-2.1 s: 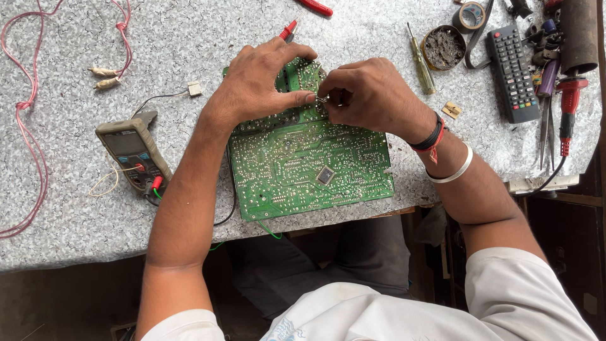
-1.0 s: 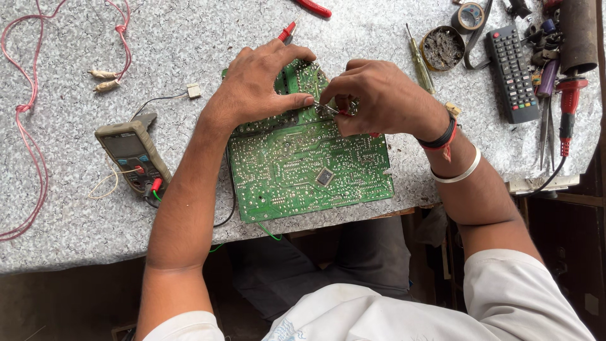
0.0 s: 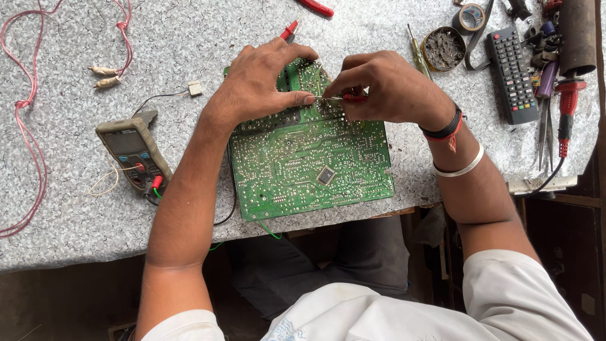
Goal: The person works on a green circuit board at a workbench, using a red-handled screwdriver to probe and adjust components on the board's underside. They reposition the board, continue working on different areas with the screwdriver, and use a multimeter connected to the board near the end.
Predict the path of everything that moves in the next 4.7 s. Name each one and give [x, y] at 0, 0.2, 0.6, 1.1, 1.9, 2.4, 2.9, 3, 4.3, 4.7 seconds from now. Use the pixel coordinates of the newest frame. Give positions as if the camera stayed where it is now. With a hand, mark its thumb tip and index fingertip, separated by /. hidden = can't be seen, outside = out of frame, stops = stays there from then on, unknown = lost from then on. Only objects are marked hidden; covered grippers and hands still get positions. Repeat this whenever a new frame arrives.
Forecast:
red-handled screwdriver: [348, 98] [348, 104] [351, 104] [345, 109] [350, 110] [350, 112] [351, 113] [349, 116] [360, 81] [357, 80]
left hand: [314, 110]/[312, 58] [314, 110]/[312, 58] [309, 104]/[314, 55] [307, 98]/[318, 52] [306, 96]/[318, 54] [316, 104]/[318, 54] [320, 106]/[318, 56] stops
right hand: [345, 106]/[327, 96] [347, 110]/[328, 101] [351, 110]/[331, 100] [349, 114]/[331, 103] [350, 117]/[334, 104] [347, 117]/[331, 107] [346, 118]/[332, 108] [346, 120]/[333, 109] [350, 91]/[335, 87] [347, 89]/[334, 87]

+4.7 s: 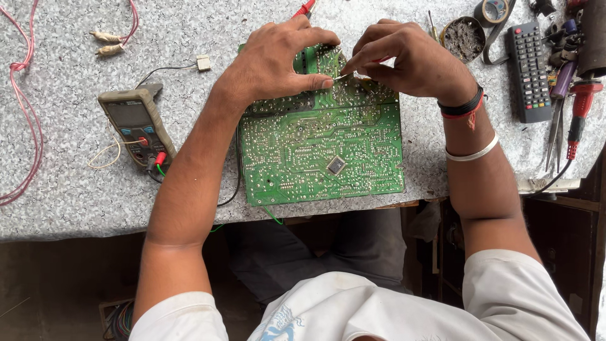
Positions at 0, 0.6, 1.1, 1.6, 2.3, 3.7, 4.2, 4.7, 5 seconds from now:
red-handled screwdriver: [369, 64] [367, 63] [364, 64] [358, 50] [357, 50] [331, 53] [334, 62] [337, 65] [347, 50]
green circuit board: [320, 131] [318, 130] [318, 129] [312, 128] [313, 125] [303, 120] [304, 127] [307, 129] [311, 123]
left hand: [331, 94]/[333, 42] [327, 91]/[330, 41] [326, 88]/[328, 38] [327, 90]/[317, 28] [326, 85]/[313, 32] [257, 65]/[242, 22] unknown
right hand: [358, 74]/[345, 71] [352, 74]/[338, 66] [351, 71]/[337, 63] [340, 61]/[338, 52] [333, 55]/[337, 50] [308, 72]/[316, 55] [310, 81]/[318, 58] [313, 84]/[320, 63] [323, 62]/[326, 46]

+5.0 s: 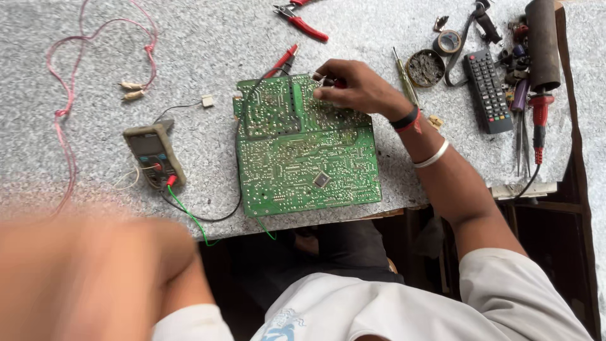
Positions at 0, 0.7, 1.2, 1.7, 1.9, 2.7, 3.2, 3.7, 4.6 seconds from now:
red-handled screwdriver: [336, 83] [336, 63] [370, 33] [348, 65] [336, 86] [333, 86] [340, 64] [318, 80] [332, 82]
green circuit board: [308, 149] [310, 152] [313, 152] [313, 152] [314, 152] [312, 152] [307, 158] [288, 170] [304, 156]
left hand: [134, 279]/[112, 220] [313, 90]/[306, 74] [316, 88]/[308, 72] [317, 87]/[309, 74] [316, 89]/[309, 72] [314, 91]/[312, 72] [302, 84]/[296, 79] [283, 96]/[279, 92] [316, 88]/[314, 81]
right hand: [316, 95]/[318, 81] [338, 66]/[325, 50] [375, 24]/[353, 12] [346, 48]/[331, 43] [330, 60]/[323, 66] [324, 63]/[334, 72] [327, 68]/[323, 68] [294, 93]/[291, 92] [312, 96]/[303, 92]

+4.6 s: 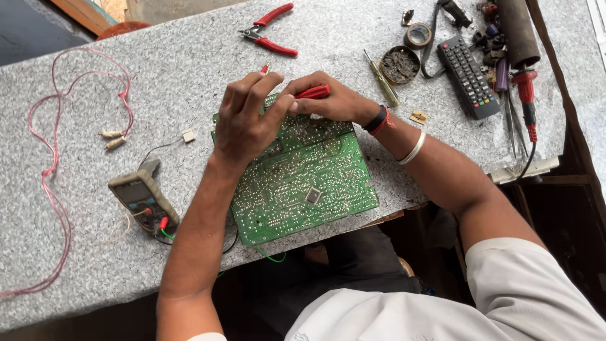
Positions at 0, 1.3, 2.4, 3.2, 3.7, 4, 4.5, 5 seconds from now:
left hand: [294, 103]/[290, 97] [297, 101]/[291, 88] [293, 112]/[288, 95] [310, 118]/[286, 104] [310, 114]/[283, 105] [310, 112]/[288, 100] [311, 120]/[294, 91] [303, 111]/[288, 99]
right hand: [292, 111]/[283, 108] [294, 106]/[287, 104] [295, 116]/[284, 106] [296, 111]/[295, 106] [297, 107]/[293, 103] [297, 106]/[297, 104] [297, 113]/[294, 103] [297, 116]/[288, 101]

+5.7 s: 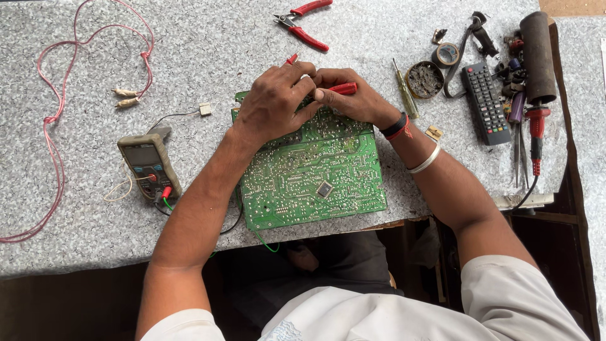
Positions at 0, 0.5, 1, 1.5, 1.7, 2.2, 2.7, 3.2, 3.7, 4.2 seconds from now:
right hand: [315, 96]/[309, 95] [315, 91]/[309, 96] [317, 85]/[311, 97] [316, 82]/[311, 94] [317, 81]/[310, 91] [315, 82]/[306, 90] [315, 84]/[307, 90] stops

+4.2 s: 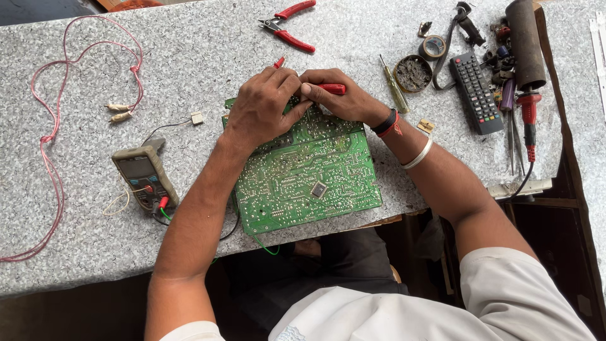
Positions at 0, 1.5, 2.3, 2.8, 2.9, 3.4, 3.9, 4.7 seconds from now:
left hand: [310, 103]/[296, 88] [310, 102]/[296, 85] [312, 102]/[302, 86] [313, 101]/[303, 82] [316, 100]/[304, 77] [315, 100]/[303, 66] [315, 103]/[300, 75] [316, 103]/[290, 94]
right hand: [303, 89]/[298, 97] [303, 89]/[296, 93] [305, 91]/[298, 95] [310, 89]/[299, 91] [312, 85]/[296, 87] [343, 44]/[297, 84] [346, 47]/[299, 91] [345, 51]/[300, 89]

